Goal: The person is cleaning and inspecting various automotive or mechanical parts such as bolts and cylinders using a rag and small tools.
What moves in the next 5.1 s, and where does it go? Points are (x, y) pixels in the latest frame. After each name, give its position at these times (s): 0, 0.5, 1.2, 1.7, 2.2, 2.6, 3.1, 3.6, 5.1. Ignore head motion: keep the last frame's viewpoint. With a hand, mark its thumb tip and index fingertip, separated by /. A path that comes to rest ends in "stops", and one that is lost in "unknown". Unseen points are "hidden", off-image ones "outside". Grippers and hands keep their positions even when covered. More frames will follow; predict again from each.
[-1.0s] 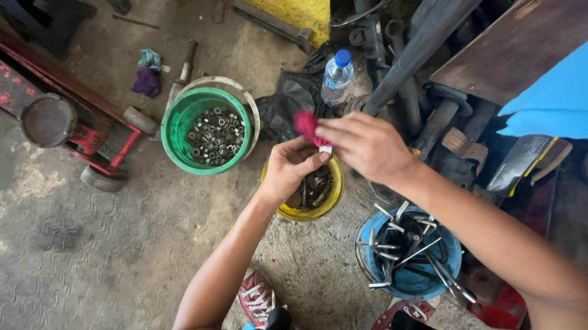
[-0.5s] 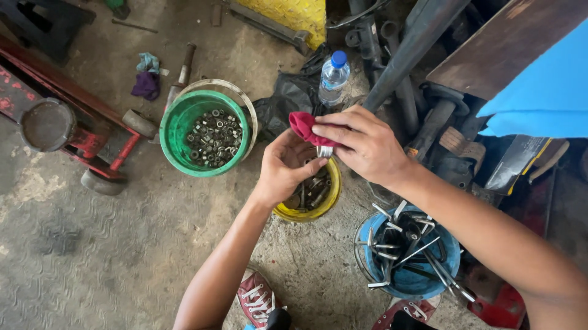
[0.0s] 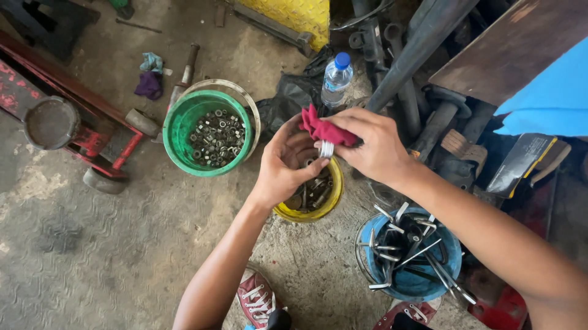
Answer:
red rag: (323, 129) (319, 135) (332, 127) (334, 156) (338, 159) (338, 162) (344, 133) (331, 122) (325, 131)
shiny silver metal ring: (326, 149) (323, 156) (331, 149) (300, 132) (277, 172) (277, 172) hidden hidden hidden
dark flat metal washer: hidden hidden hidden hidden hidden hidden (316, 151) (315, 132) (313, 134)
left hand: (324, 162)/(307, 113) (311, 152)/(321, 142) (326, 167)/(325, 138) (302, 151)/(297, 122) (316, 185)/(311, 176) (321, 181)/(318, 165) (310, 149)/(313, 147) (307, 140)/(311, 132) (301, 144)/(309, 133)
right hand: (331, 145)/(326, 117) (332, 150)/(321, 128) (335, 141)/(329, 142) (345, 153)/(339, 162) (347, 158)/(341, 161) (349, 161)/(342, 160) (342, 131)/(342, 134) (324, 129)/(316, 107) (323, 150)/(313, 126)

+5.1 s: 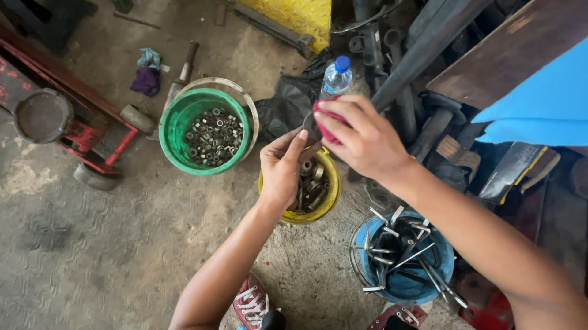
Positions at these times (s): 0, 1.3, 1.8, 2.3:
dark flat metal washer: (314, 126) (304, 118) (303, 121) (301, 123)
left hand: (302, 135)/(310, 125) (288, 129)/(296, 119) stops
right hand: (325, 140)/(316, 115) (319, 149)/(311, 128) (322, 147)/(311, 122) (320, 148)/(308, 122)

